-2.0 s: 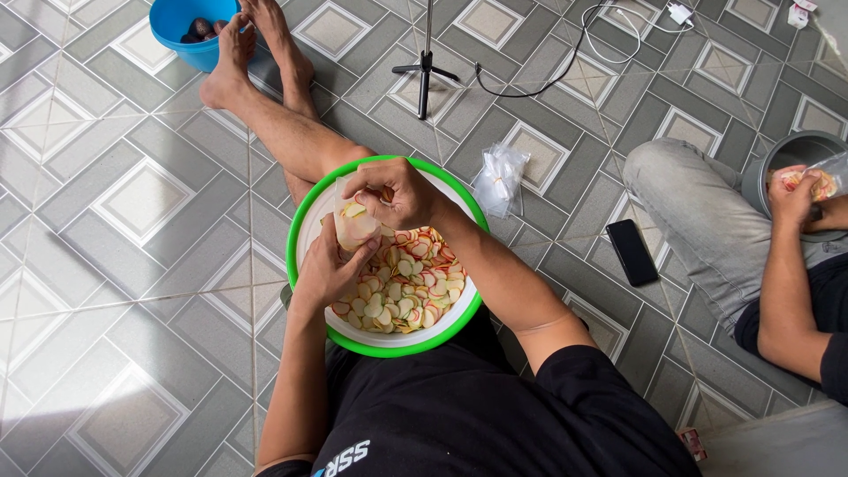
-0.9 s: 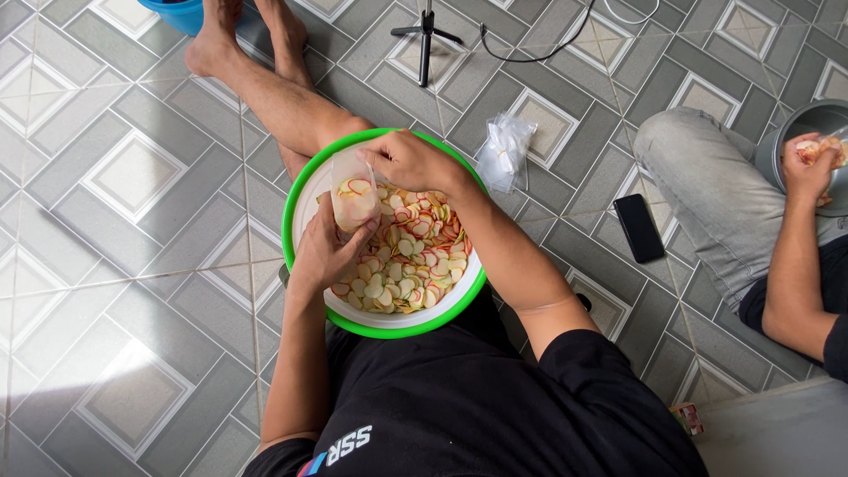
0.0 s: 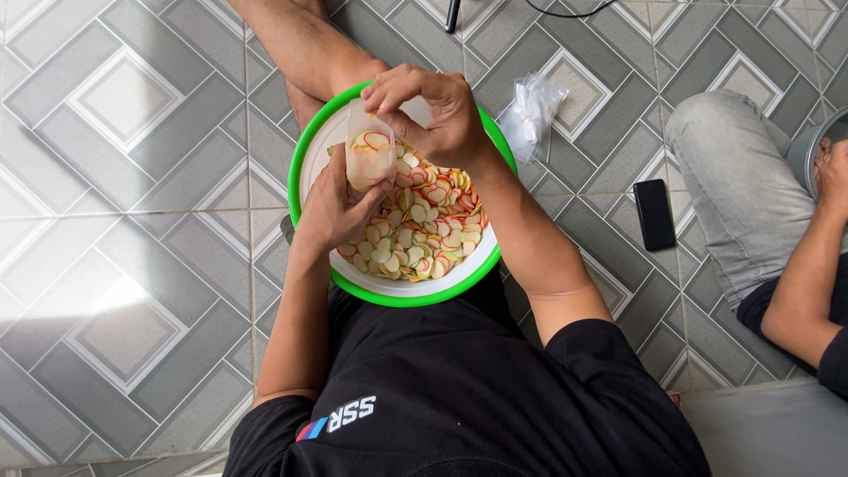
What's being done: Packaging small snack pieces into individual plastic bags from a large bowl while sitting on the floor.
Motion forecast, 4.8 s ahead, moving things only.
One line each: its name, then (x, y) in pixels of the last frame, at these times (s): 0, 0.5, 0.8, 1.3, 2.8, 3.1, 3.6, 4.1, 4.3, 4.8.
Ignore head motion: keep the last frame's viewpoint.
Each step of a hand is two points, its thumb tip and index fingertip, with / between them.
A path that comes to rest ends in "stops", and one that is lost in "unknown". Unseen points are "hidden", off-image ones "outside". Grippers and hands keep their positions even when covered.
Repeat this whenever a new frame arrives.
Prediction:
pinch of round snack chips with colored edges: hidden hidden hidden hidden (378, 110) (377, 116) (372, 132) stops
right hand: (380, 122)/(384, 117) (404, 142)/(388, 140) (403, 176)/(408, 174) (404, 162)/(406, 164) (391, 115)/(389, 106) (389, 120)/(383, 112) (389, 127)/(381, 116) (391, 131)/(381, 128) (389, 134)/(382, 133) (387, 126)/(381, 125)

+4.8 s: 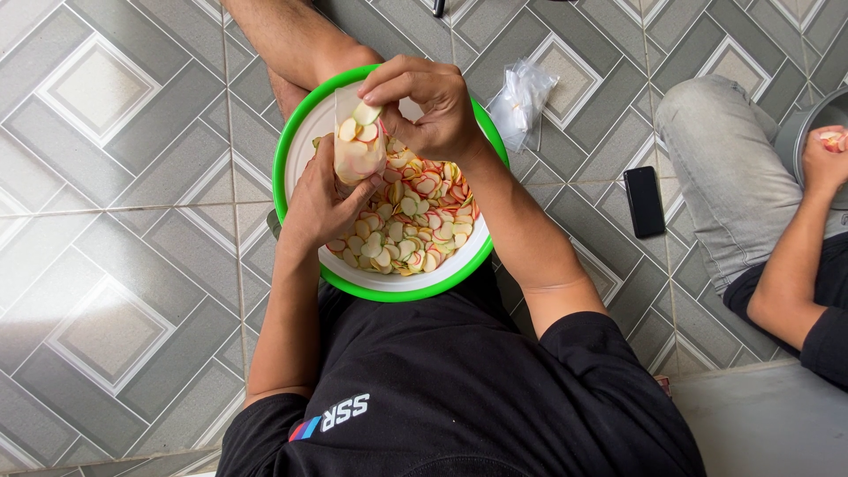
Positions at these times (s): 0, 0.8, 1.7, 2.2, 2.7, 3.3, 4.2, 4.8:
left hand: (375, 182)/(350, 148) (378, 185)/(353, 152) (376, 183)/(352, 153) (377, 185)/(353, 146) (386, 180)/(353, 147) (383, 172)/(347, 148) (376, 171)/(344, 139) (370, 169)/(344, 130)
right hand: (376, 111)/(370, 110) (372, 108)/(368, 106) (380, 109)/(361, 108) (386, 81)/(368, 74) (387, 156)/(378, 144) (389, 159)/(375, 146) (385, 164)/(373, 149) (381, 178)/(369, 149)

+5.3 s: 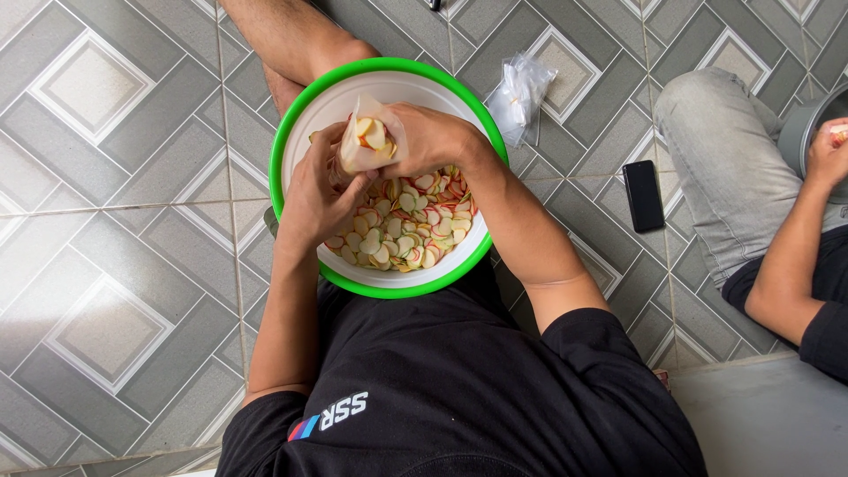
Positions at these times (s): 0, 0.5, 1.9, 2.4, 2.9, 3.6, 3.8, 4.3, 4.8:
small clear plastic bag of snack chips: (370, 136) (354, 135) (352, 134) (332, 131) (353, 134) stops
left hand: (375, 173)/(348, 126) (377, 176)/(343, 143) (373, 172)/(339, 136) (362, 170)/(334, 125) (366, 172)/(336, 149) stops
right hand: (380, 177)/(364, 143) (377, 176)/(360, 143) (378, 171)/(364, 146) (369, 169)/(356, 132) (390, 161)/(363, 133) (403, 167)/(396, 163) (404, 158)/(395, 159) (405, 152)/(393, 157) (405, 150)/(385, 146)

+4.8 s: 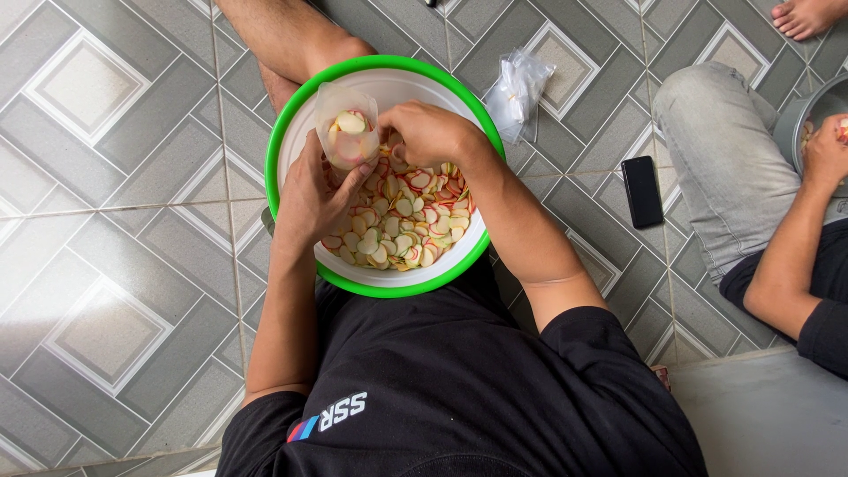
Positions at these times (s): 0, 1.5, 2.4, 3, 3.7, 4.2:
right hand: (403, 149)/(384, 144) (403, 167)/(394, 168) (398, 189)/(398, 177) (397, 204)/(403, 185) (400, 184)/(407, 174) (387, 135)/(384, 133)

